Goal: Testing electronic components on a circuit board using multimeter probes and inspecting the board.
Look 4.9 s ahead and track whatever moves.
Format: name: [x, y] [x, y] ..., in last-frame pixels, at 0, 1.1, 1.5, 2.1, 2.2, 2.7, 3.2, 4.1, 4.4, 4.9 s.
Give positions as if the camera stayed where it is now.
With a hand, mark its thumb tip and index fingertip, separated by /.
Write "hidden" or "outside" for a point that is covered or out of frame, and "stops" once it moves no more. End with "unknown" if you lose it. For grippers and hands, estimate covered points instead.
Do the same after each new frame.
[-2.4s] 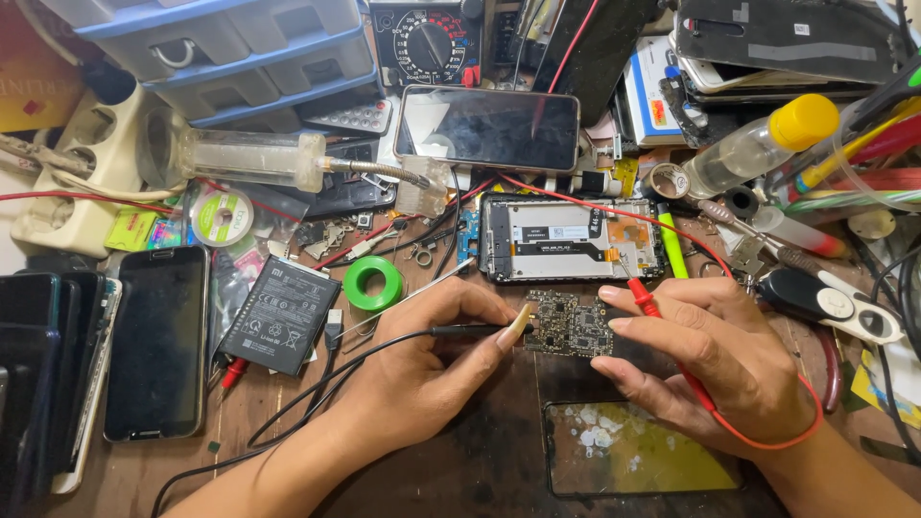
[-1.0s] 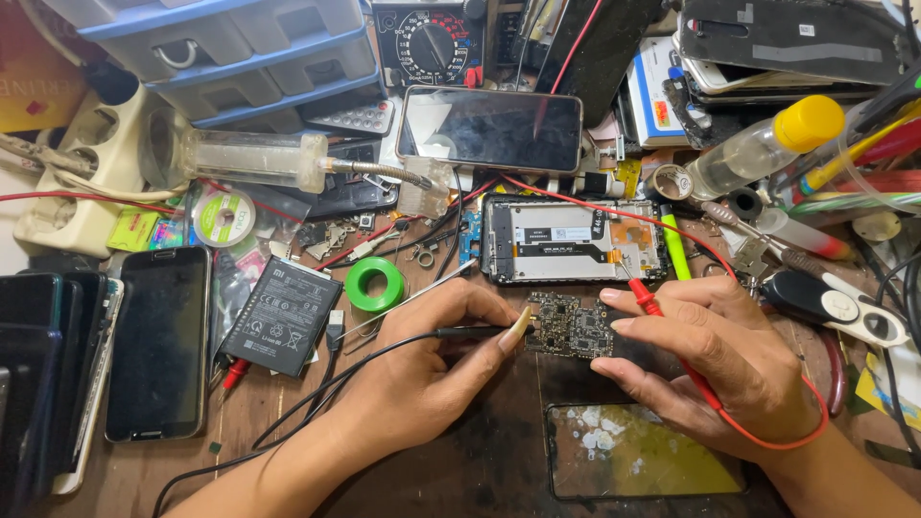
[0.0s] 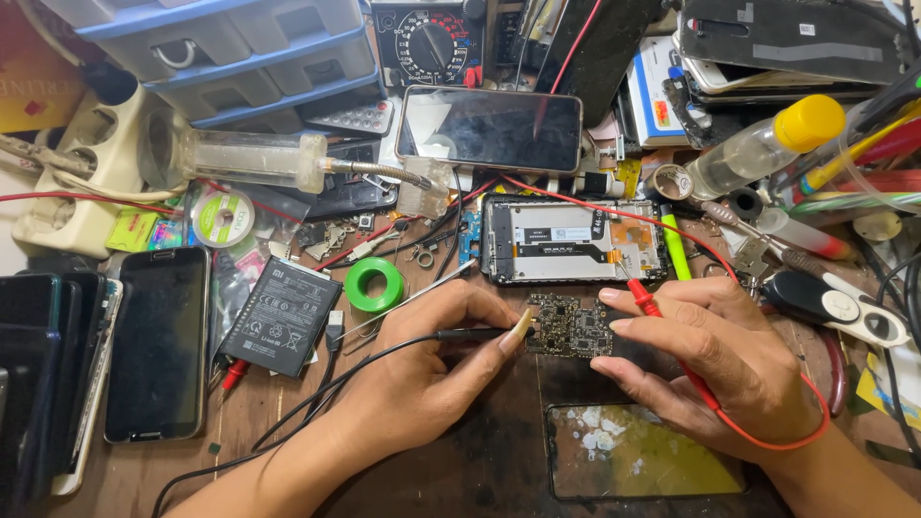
small phone circuit board: [570, 325] [574, 338] [566, 335] [566, 334] [567, 335] [567, 334] [565, 329] [591, 302] [592, 298] [606, 277]
red multimeter probe: [672, 342] [682, 347] [675, 339] [674, 336] [676, 336] [679, 340] [676, 339] [708, 315] [710, 314] [724, 296]
black multimeter probe: [475, 334] [485, 380] [477, 377] [477, 379] [478, 378] [477, 379] [473, 384] [468, 353] [466, 345] [448, 303]
left hand: [515, 332]/[513, 333] [540, 378]/[518, 361] [533, 362]/[511, 364] [534, 362]/[515, 365] [533, 360]/[516, 363] [532, 361]/[516, 362] [526, 358]/[512, 362] [517, 341]/[507, 339] [506, 325]/[503, 325] [502, 296]/[497, 282]
right hand: [602, 361]/[623, 322] [601, 377]/[629, 330] [592, 392]/[624, 325] [596, 378]/[625, 322] [596, 378]/[626, 323] [593, 379]/[628, 327] [596, 370]/[627, 327] [617, 341]/[655, 300] [617, 337]/[661, 295] [627, 319]/[673, 279]

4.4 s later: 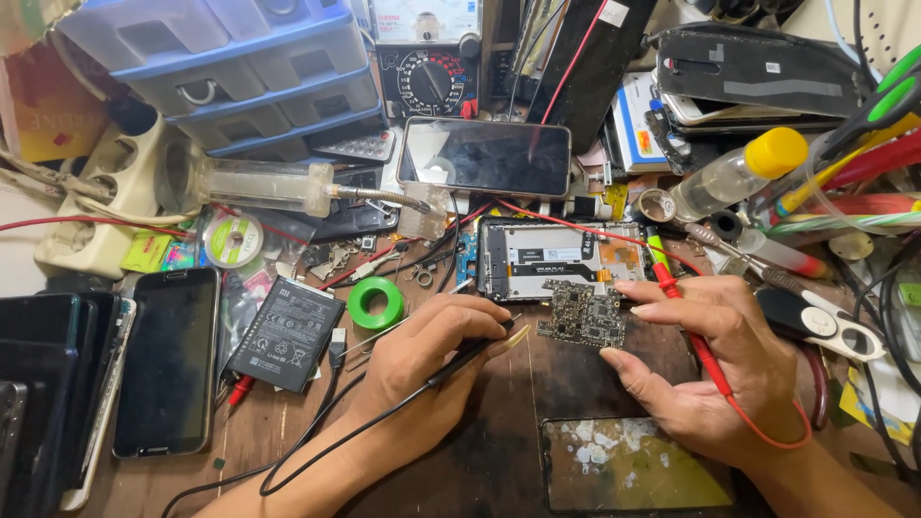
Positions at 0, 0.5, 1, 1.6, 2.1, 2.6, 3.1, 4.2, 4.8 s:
small phone circuit board: [583, 314] [595, 294] [575, 220] [568, 245] [572, 261] [582, 268] stops
red multimeter probe: [692, 328] [704, 311] [691, 238] [674, 264] [681, 274] [684, 277] [684, 273] stops
black multimeter probe: [463, 358] [447, 318] [462, 227] [465, 267] [459, 270] [469, 272] [470, 270] [462, 267] [461, 267]
left hand: [501, 340]/[498, 339] [496, 311]/[492, 299] [502, 214]/[500, 205] [516, 260]/[506, 260] [502, 267]/[502, 265] [509, 267]/[510, 268] [512, 263]/[512, 270] [499, 263]/[503, 266] [497, 258]/[503, 266]
right hand: [607, 351]/[646, 310] [615, 333]/[657, 295] [607, 259]/[649, 222] [597, 283]/[634, 251] [600, 305]/[643, 257] [601, 309]/[644, 263] [604, 305]/[639, 260] [599, 299]/[636, 258] [598, 298]/[636, 256]

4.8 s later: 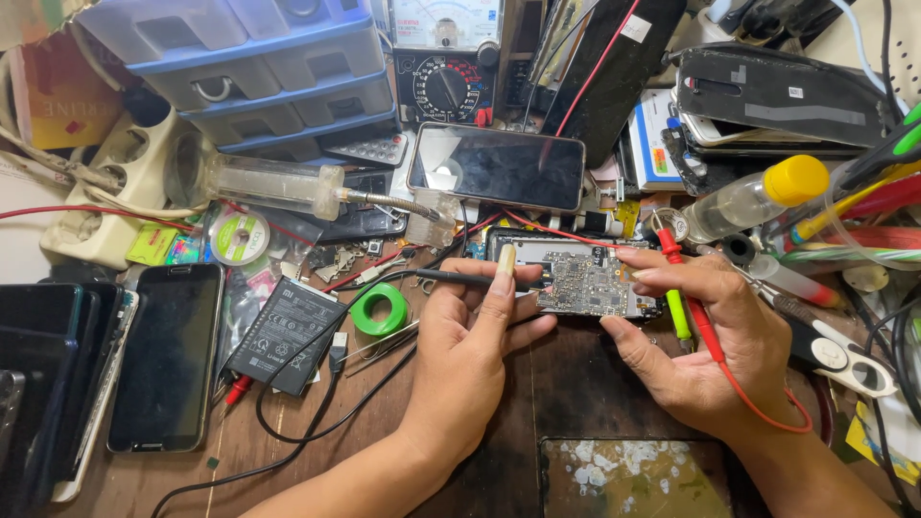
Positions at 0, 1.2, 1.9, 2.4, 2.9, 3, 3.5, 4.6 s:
small phone circuit board: [590, 283] [581, 282] [580, 282] [592, 283] [596, 281] [593, 291] [595, 338] [577, 292]
red multimeter probe: [691, 296] [685, 295] [681, 294] [697, 291] [705, 314] [689, 313] [668, 313] [672, 305]
black multimeter probe: [468, 279] [465, 279] [464, 279] [463, 277] [495, 289] [503, 296] [505, 296] [481, 295]
left hand: [505, 272]/[510, 281] [505, 272]/[511, 278] [503, 279]/[507, 281] [503, 271]/[512, 276] [532, 287]/[535, 283] [551, 297]/[550, 295] [567, 302]/[548, 331] [544, 289]/[535, 299]
right hand: [606, 320]/[648, 280] [601, 322]/[641, 281] [600, 319]/[635, 279] [620, 319]/[654, 274] [648, 284]/[635, 285] [635, 287]/[620, 300] [644, 308]/[612, 304] [619, 317]/[628, 300]

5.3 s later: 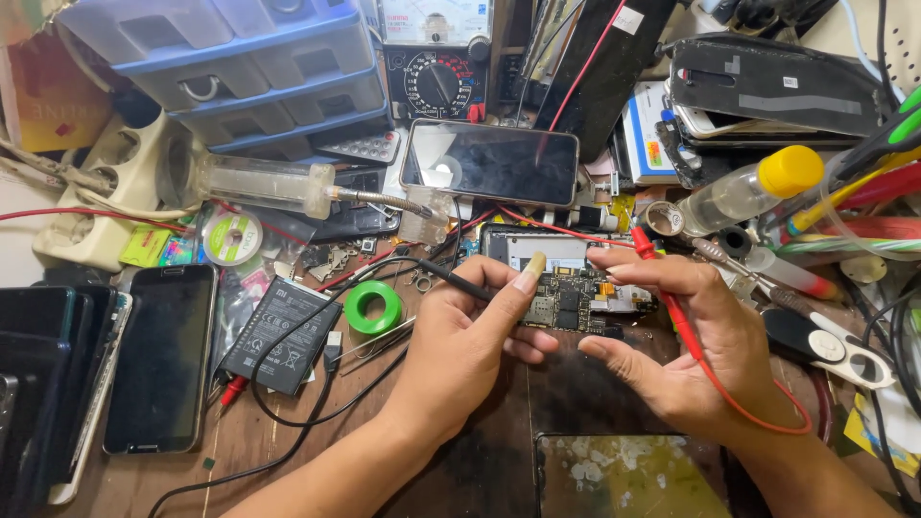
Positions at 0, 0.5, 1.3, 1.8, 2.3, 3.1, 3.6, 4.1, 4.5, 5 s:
small phone circuit board: [564, 299] [588, 276] [584, 282] [580, 277] [579, 277] [569, 282] stops
red multimeter probe: [669, 295] [692, 290] [681, 291] [677, 285] [681, 288] [671, 291] [672, 296] [675, 300] [671, 296] [668, 293]
black multimeter probe: [463, 283] [455, 276] [427, 260] [449, 280] [455, 277] [457, 278] stops
left hand: [529, 278]/[521, 294] [507, 264]/[506, 263] [459, 248]/[452, 255] [503, 264]/[479, 260] [505, 266]/[490, 263] [507, 269]/[495, 269] stops
right hand: [586, 345]/[623, 275] [602, 323]/[646, 270] [594, 323]/[637, 275] [592, 314]/[630, 268] [593, 322]/[638, 270] [583, 321]/[626, 272] [583, 327]/[627, 276] [581, 329]/[630, 278] [582, 325]/[625, 277] [588, 321]/[622, 275]

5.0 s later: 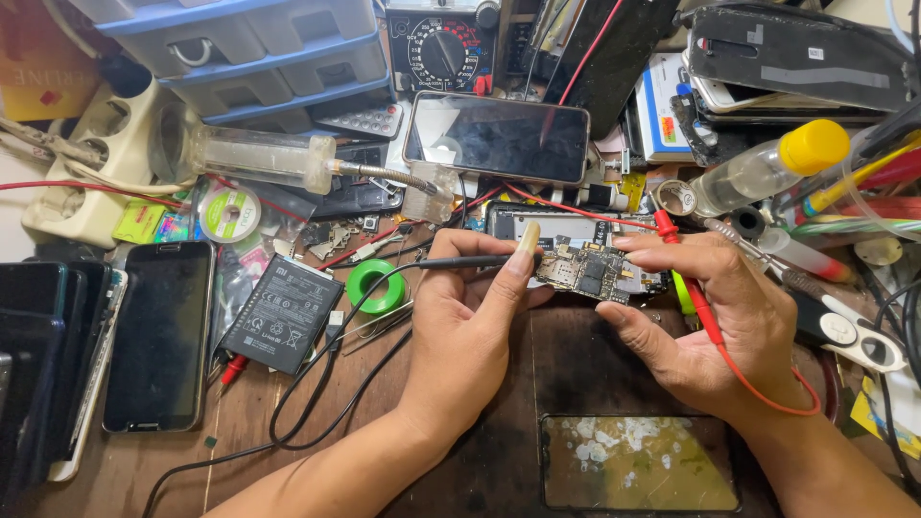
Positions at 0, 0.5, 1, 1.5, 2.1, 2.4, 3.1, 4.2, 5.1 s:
red multimeter probe: [688, 279] [684, 275] [676, 272] [669, 270] [686, 275] [687, 276] [683, 276] [694, 280] [692, 279]
right hand: [602, 307]/[639, 260] [596, 303]/[635, 254] [592, 303]/[630, 252] [591, 305]/[623, 249] [604, 304]/[640, 251] [605, 306]/[641, 254] [600, 306]/[634, 255] [600, 308]/[648, 256] [602, 307]/[646, 257]

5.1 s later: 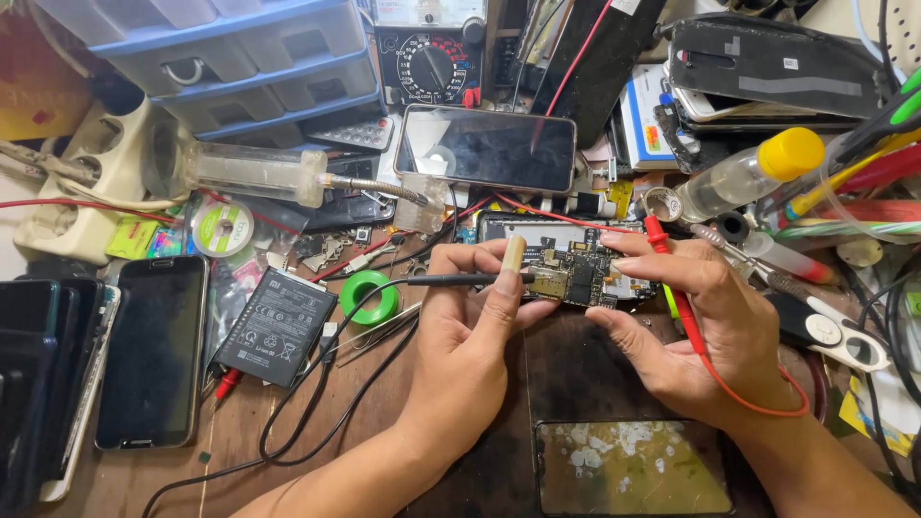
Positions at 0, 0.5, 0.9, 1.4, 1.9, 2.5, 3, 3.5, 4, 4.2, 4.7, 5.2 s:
small phone circuit board: [576, 276] [570, 284] [567, 286] [563, 289] [558, 292] [554, 296] [564, 288] [561, 282] [564, 283] stops
red multimeter probe: [676, 285] [667, 291] [689, 295] [665, 334] [650, 323] [654, 319] [677, 306] [672, 310] [677, 313] [670, 316] [655, 332] [655, 335]
left hand: [514, 269]/[502, 275] [512, 274]/[504, 278] [504, 273]/[497, 274] [510, 274]/[502, 276] [512, 280]/[505, 279] [508, 276]/[505, 279] [498, 273]/[492, 273] [492, 271]/[483, 271] [505, 277]/[498, 276] [508, 276]/[501, 277] stops
right hand: [590, 314]/[631, 265] [591, 323]/[619, 270] [647, 292]/[642, 242] [617, 323]/[614, 294] [604, 310]/[590, 286] [609, 308]/[589, 293] [631, 290]/[618, 277] [625, 293]/[617, 277] [630, 293]/[620, 277] [621, 302]/[615, 283] [605, 317]/[600, 295] [601, 320]/[595, 296]

